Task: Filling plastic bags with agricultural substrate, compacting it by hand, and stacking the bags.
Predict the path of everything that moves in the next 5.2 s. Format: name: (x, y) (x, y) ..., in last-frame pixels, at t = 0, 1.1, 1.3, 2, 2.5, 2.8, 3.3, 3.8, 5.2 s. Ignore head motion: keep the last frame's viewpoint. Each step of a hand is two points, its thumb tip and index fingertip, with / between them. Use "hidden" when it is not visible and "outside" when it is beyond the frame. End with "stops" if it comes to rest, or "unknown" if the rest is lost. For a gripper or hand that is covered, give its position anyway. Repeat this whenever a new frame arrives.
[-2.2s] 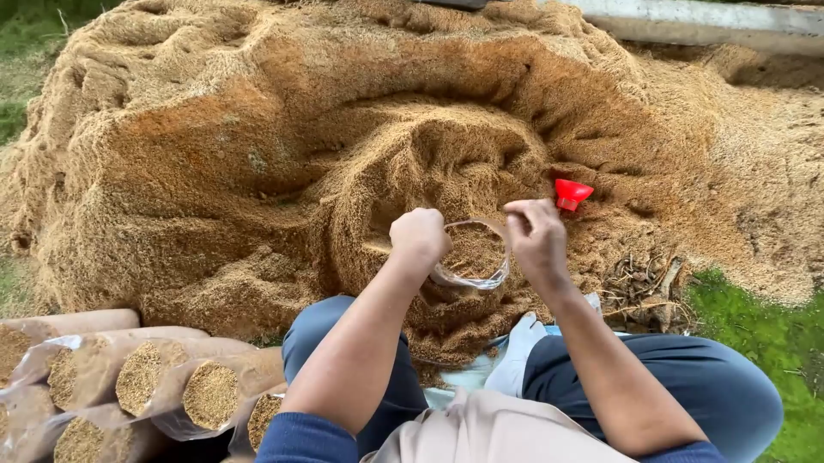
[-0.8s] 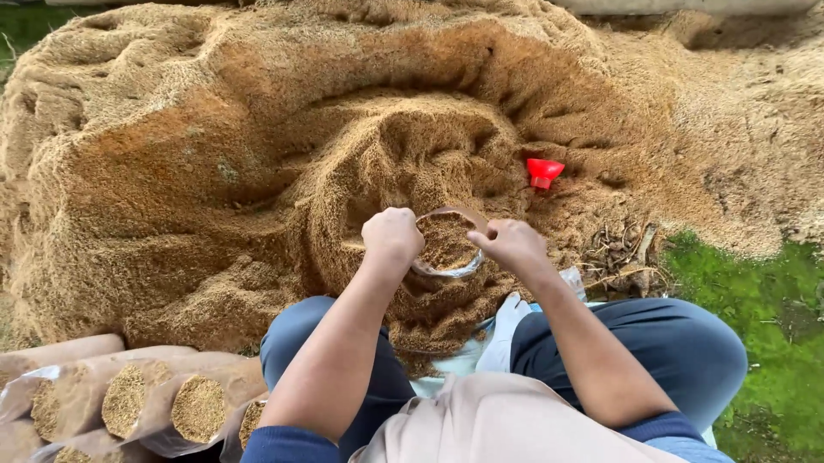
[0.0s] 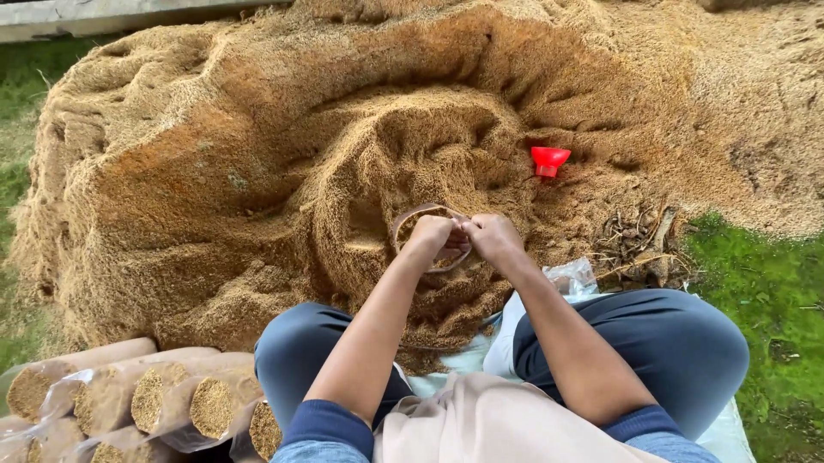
clear plastic bag filled with sawdust: (431, 240) (422, 233) (420, 233) (443, 239) (444, 238) (459, 230) (444, 167) (193, 198) (243, 399)
left hand: (459, 223)/(461, 232) (466, 232)/(455, 214) (469, 236)/(462, 217) (399, 236)/(398, 226) (407, 233)/(403, 227) (411, 246)/(402, 235) (341, 206)/(353, 195) outside outside
right hand: (463, 235)/(474, 249) (463, 231)/(471, 244) (462, 230)/(470, 244) (461, 223)/(472, 232) (441, 222)/(444, 214) (464, 227)/(477, 238) (446, 146)/(457, 172) (48, 177)/(55, 173) (178, 455)/(203, 438)

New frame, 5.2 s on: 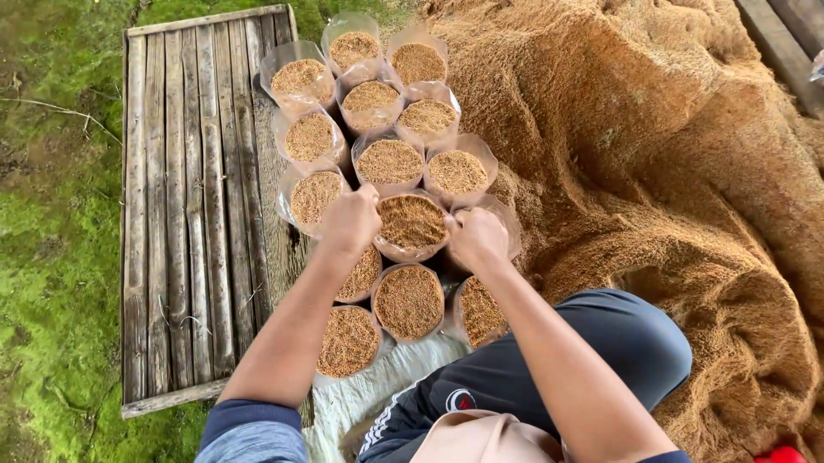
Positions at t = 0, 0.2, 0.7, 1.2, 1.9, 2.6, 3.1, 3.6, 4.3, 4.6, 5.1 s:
clear plastic bag filled with sawdust: (412, 224) (413, 235) (389, 221) (389, 221) hidden hidden hidden hidden hidden hidden hidden
left hand: (377, 206)/(378, 212) (374, 219)/(377, 217) (426, 209)/(441, 198) outside (806, 385)/(812, 349) (759, 386)/(746, 354) (740, 388)/(734, 361) (757, 404)/(749, 377) (778, 409)/(769, 382) (792, 421)/(782, 393) outside
right hand: (442, 227)/(450, 237) (446, 232)/(455, 241) (677, 178)/(670, 183) outside outside outside outside outside outside outside outside

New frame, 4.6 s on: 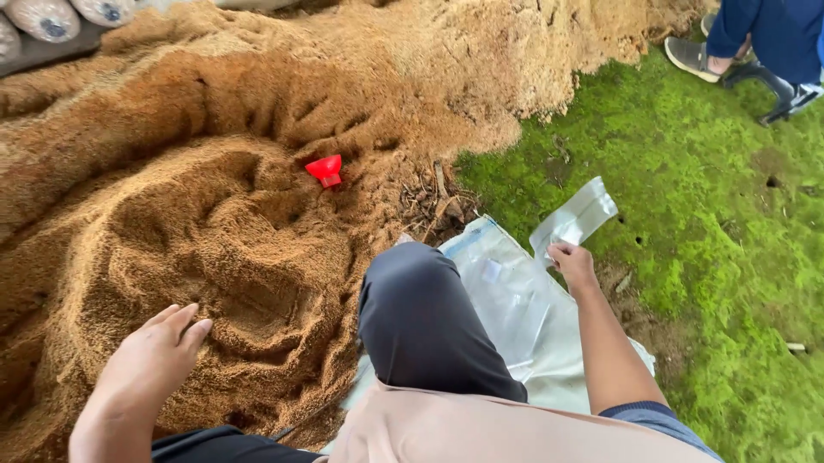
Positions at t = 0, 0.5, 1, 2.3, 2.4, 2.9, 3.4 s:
empty clear plastic bag: (573, 221) (329, 172) (131, 216) (191, 259) (204, 260) (164, 232) (144, 246)
left hand: (209, 319)/(193, 301) (271, 257)/(240, 223) (119, 252)/(141, 253) (205, 248)/(216, 246) (206, 251)/(211, 249) (152, 235)/(154, 239) (213, 257)/(205, 234)
right hand: (549, 248)/(547, 248) (399, 123)/(394, 140) (286, 139)/(281, 153) (241, 222)/(241, 217) (249, 206)/(241, 205) (248, 204)/(254, 196) (246, 175)/(254, 167)

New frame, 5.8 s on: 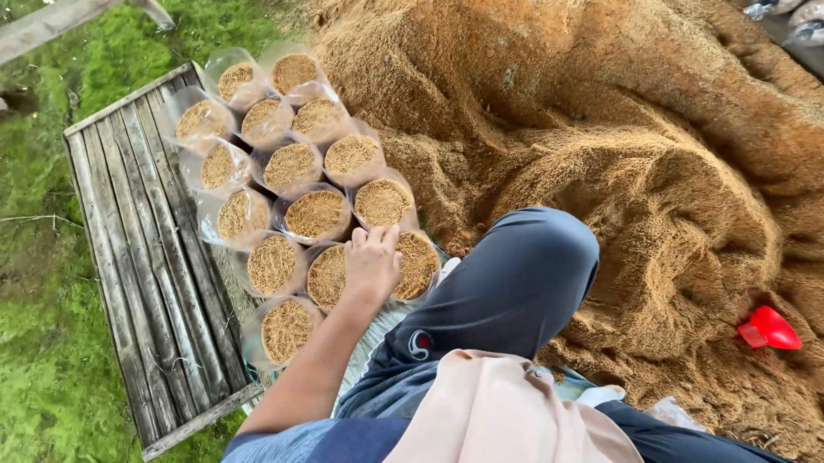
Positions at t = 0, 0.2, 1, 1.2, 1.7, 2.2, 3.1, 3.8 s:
left hand: (400, 257)/(397, 232) (373, 250)/(389, 229) (370, 252)/(365, 264) (375, 251)/(364, 253) (373, 250)/(361, 253) (370, 248)/(362, 250) (723, 205)/(742, 160) (601, 190)/(610, 159)

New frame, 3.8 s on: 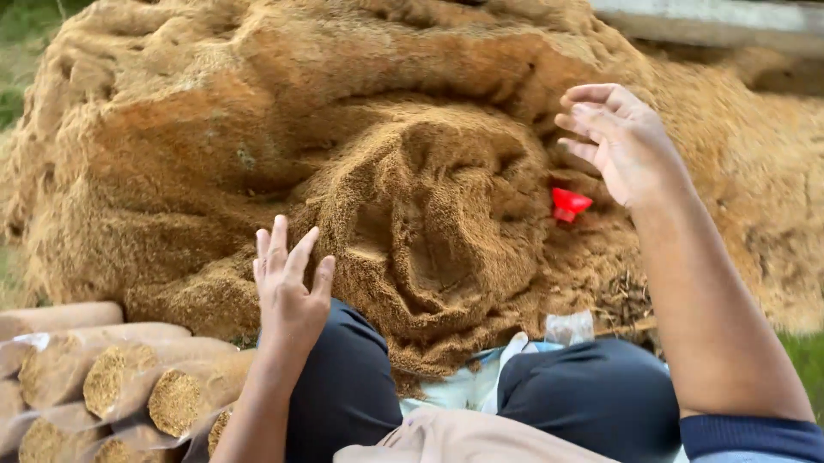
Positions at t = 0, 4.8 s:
clear plastic bag filled with sawdust: (62, 364) (14, 296)
left hand: (330, 264)/(318, 230) outside
right hand: (576, 110)/(572, 98) (578, 289)/(569, 292)

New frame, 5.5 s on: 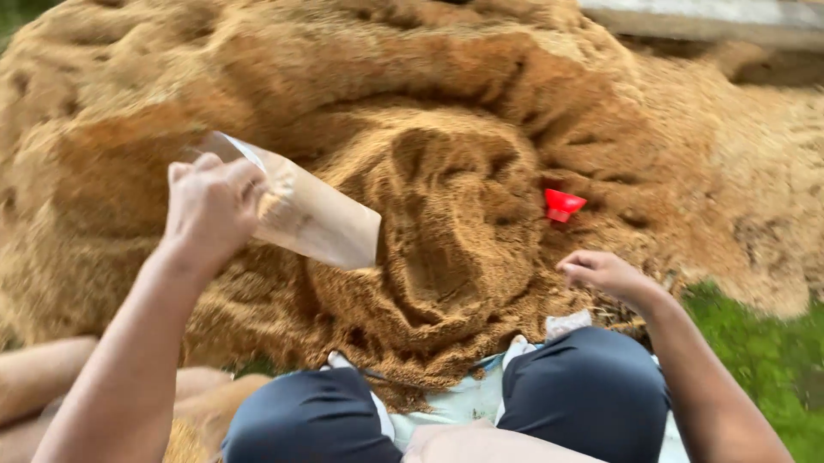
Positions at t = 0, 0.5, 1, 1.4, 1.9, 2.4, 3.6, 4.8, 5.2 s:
clear plastic bag filled with sawdust: (303, 210) (424, 239) (449, 260) (456, 266) (457, 271) (440, 284) (435, 272) (423, 287) (423, 287)
red plastic funnel scoop: (561, 205) (561, 205) (545, 189) (499, 236) (525, 214) (538, 205) (493, 199) (443, 240) (446, 243)
left hand: (264, 189)/(259, 193) (394, 261)/(408, 259) (411, 299)/(432, 296) (437, 290)/(436, 290) (427, 294)/(443, 281) (409, 311)/(410, 270) (402, 283)/(411, 250) (414, 258)/(417, 263) (413, 251)/(413, 263)
right hand: (565, 267)/(558, 271) (572, 205)/(567, 214) (542, 196)/(550, 187) (496, 239)/(493, 233) (536, 218)/(528, 209) (539, 216)/(545, 198) (502, 200)/(502, 193) (451, 259)/(451, 218) (455, 262)/(459, 220)

